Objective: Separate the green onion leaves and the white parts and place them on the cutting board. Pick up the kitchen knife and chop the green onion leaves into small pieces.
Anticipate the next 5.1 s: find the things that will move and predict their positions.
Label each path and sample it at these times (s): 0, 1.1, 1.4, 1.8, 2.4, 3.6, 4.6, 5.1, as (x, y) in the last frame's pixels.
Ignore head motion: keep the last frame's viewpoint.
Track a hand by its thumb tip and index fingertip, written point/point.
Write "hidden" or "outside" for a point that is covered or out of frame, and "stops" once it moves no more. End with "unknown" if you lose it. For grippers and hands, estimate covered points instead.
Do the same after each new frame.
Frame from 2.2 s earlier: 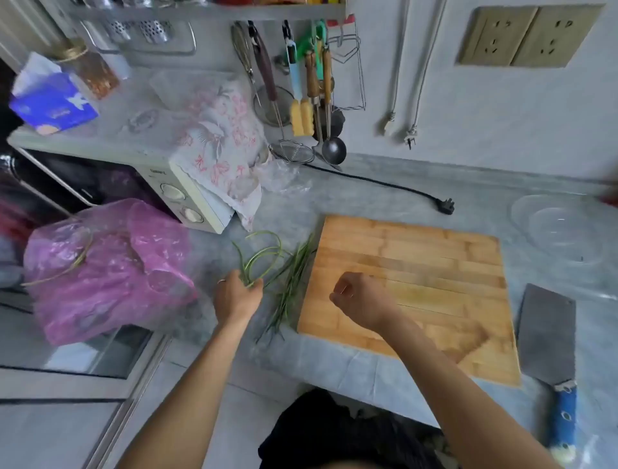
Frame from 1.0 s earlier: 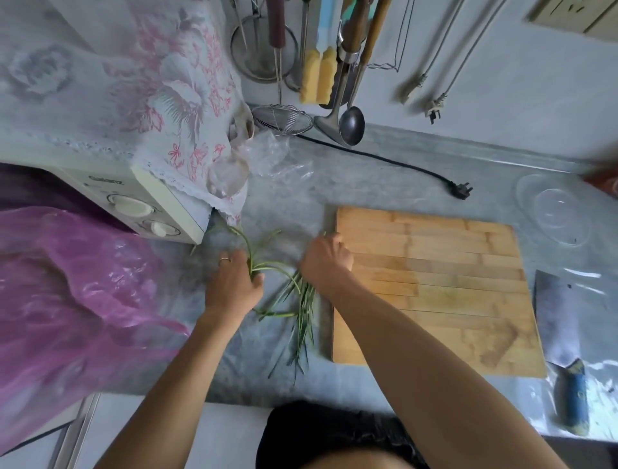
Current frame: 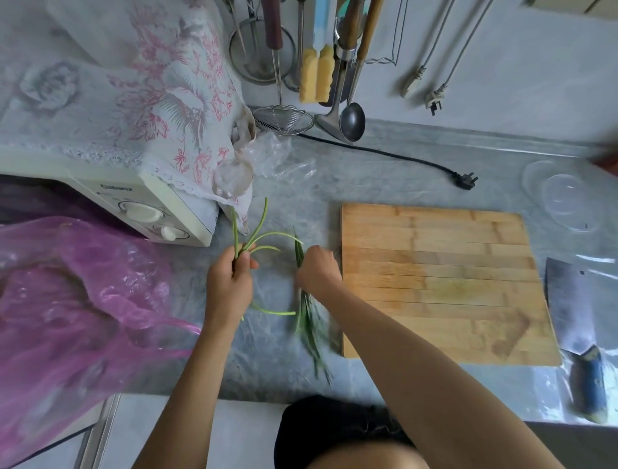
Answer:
bunch of curved pale green onion stalks: (247, 248) (426, 262) (444, 268) (427, 265) (423, 261) (415, 263) stops
bunch of dark green onion leaves: (306, 305) (509, 302) (506, 302) (506, 302) (506, 302) (461, 297) (454, 304) (424, 311)
cleaver with blue handle: (574, 324) (574, 324) (574, 324) (574, 324) (574, 324) (582, 299) (538, 289) (538, 289)
left hand: (242, 252)/(257, 247) (425, 275)/(409, 260) (488, 298)/(488, 291) (418, 288)/(397, 261) (438, 279)/(431, 268) (472, 303)/(477, 286) (460, 283)/(462, 284) (457, 302)/(451, 291)
right hand: (309, 274)/(306, 274) (528, 283)/(538, 291) (583, 317)/(574, 320) (528, 307)/(519, 306) (536, 295)/(531, 297) (613, 338)/(613, 340) (487, 307)/(475, 297) (490, 291)/(489, 284)

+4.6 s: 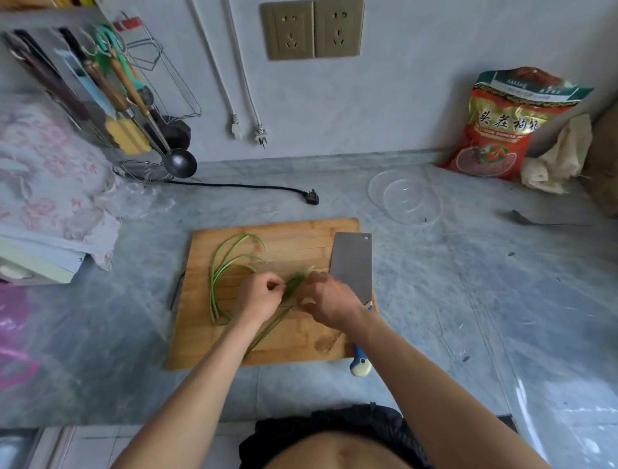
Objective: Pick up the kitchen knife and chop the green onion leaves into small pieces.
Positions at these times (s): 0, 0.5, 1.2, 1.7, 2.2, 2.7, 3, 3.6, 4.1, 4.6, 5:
bunch of dark green onion leaves: (279, 306) (249, 315) (246, 324) (255, 317) (257, 320) (256, 323) (256, 322) (258, 321) (259, 321) (261, 320) (264, 325)
cleaver with blue handle: (352, 280) (352, 280) (351, 285) (345, 273) (337, 277) (332, 272) (331, 271) (336, 271) (323, 282) (327, 276) (326, 272)
left hand: (283, 285)/(286, 285) (279, 302)/(278, 293) (301, 298)/(304, 291) (308, 295)/(314, 288) (307, 294)/(313, 286) (308, 294)/(313, 287) (310, 295)/(313, 288) (311, 293)/(313, 289) (311, 295)/(319, 286) stops
right hand: (301, 303)/(294, 295) (311, 288)/(313, 282) (362, 319)/(378, 316) (368, 307)/(366, 304) (357, 305)/(358, 309) (351, 303)/(352, 306) (354, 300)/(352, 301) (353, 298)/(352, 302) (347, 306)/(352, 322) (347, 299)/(358, 324) (345, 298)/(349, 319)

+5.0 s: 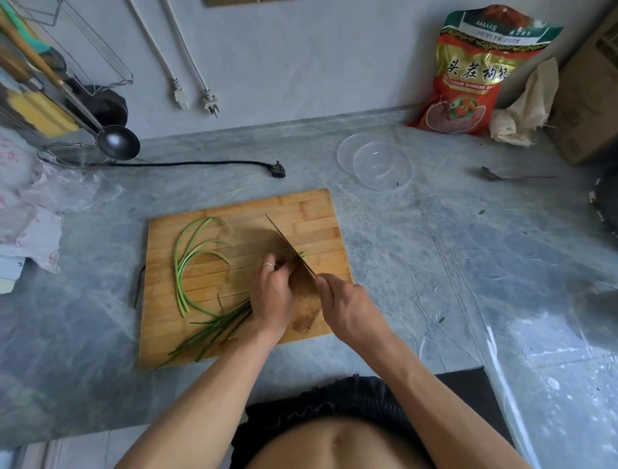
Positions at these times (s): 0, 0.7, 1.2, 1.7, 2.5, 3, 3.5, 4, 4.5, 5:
bunch of dark green onion leaves: (238, 312) (235, 315) (239, 314) (237, 316) (234, 318) (234, 320) (236, 321) (235, 322) stops
cleaver with blue handle: (296, 252) (303, 243) (297, 260) (292, 256) (295, 249) (289, 264) (283, 262) (289, 264) (291, 263) (294, 258)
left hand: (288, 277)/(295, 265) (284, 279)/(294, 267) (283, 279)/(291, 266) (288, 280)/(294, 268) (281, 278)/(290, 269) (280, 277)/(288, 271) (289, 282)/(290, 273) (273, 280)/(283, 272) stops
right hand: (319, 277)/(325, 299) (319, 256)/(324, 281) (321, 282)/(334, 308) (314, 277)/(321, 296) (314, 262)/(322, 286) (313, 284)/(324, 308) (308, 282)/(313, 296) (314, 286)/(319, 300) (314, 284)/(319, 300) (317, 273)/(328, 299)

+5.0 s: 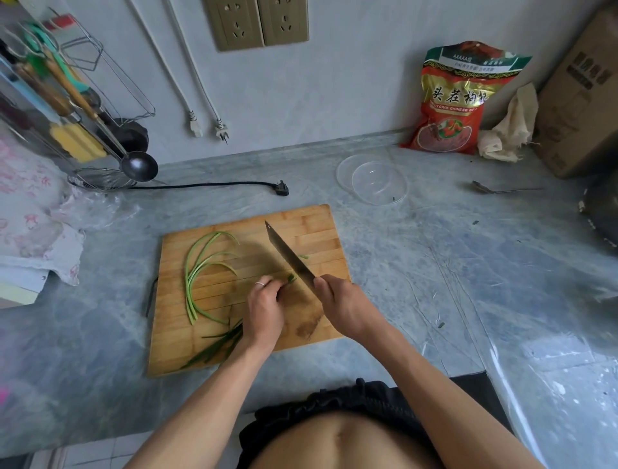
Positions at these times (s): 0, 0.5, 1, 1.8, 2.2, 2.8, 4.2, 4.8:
cleaver with blue handle: (295, 263) (286, 273) (287, 272) (284, 266) (282, 270) (288, 259) (286, 283) (280, 280)
right hand: (317, 277)/(327, 302) (310, 292)/(320, 312) (313, 294)/(317, 309) (307, 285)/(314, 303) (304, 289)/(311, 304) (308, 275)/(314, 292) (309, 304)/(319, 326) (305, 302)/(312, 313)

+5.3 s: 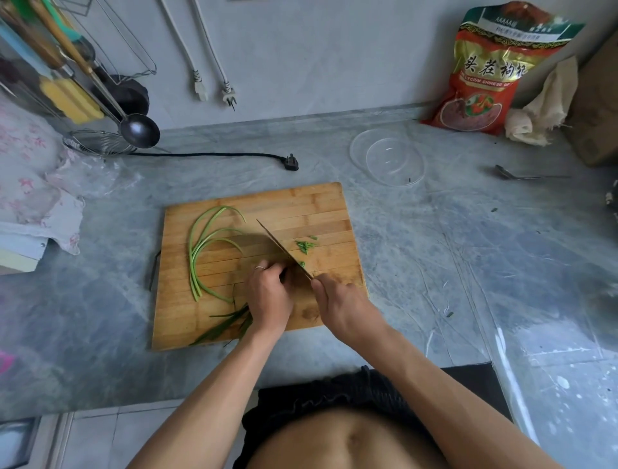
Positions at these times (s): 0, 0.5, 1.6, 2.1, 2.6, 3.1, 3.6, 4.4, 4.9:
bunch of dark green onion leaves: (243, 310) (243, 312) (238, 318) (240, 320) stops
cleaver with blue handle: (291, 255) (295, 244) (301, 268) (295, 272) (294, 274) (294, 272) (293, 271) (289, 253) (294, 257)
left hand: (288, 273)/(292, 271) (291, 266)/(294, 269) (281, 285)/(286, 277) (284, 280)/(290, 273) (284, 279)/(288, 271) (284, 276)/(287, 272) (287, 274)/(288, 272) (286, 279)/(288, 280) (285, 283)/(286, 273)
right hand: (314, 281)/(320, 293) (316, 262)/(322, 280) (326, 287)/(332, 311) (321, 293)/(334, 321) (321, 298)/(330, 317) (320, 297)/(328, 313) (317, 298)/(325, 313) (309, 264)/(313, 282) (317, 272)/(328, 297)

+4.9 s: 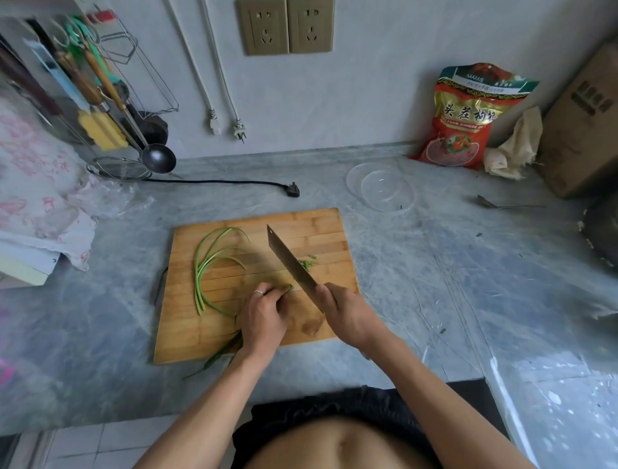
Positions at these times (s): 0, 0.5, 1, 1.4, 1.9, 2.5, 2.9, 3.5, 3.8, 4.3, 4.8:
cleaver with blue handle: (296, 271) (289, 285) (292, 288) (289, 285) (289, 286) (291, 285) (302, 271) (298, 290) (297, 292) (289, 289) (292, 291)
right hand: (318, 284)/(327, 309) (314, 303)/(328, 327) (317, 310)/(326, 329) (312, 307)/(319, 320) (313, 308)/(320, 321) (317, 310)/(320, 324) (321, 286)/(327, 309) (324, 311)/(337, 335) (321, 312)/(333, 335) (314, 314)/(322, 323) (316, 316)/(323, 327)

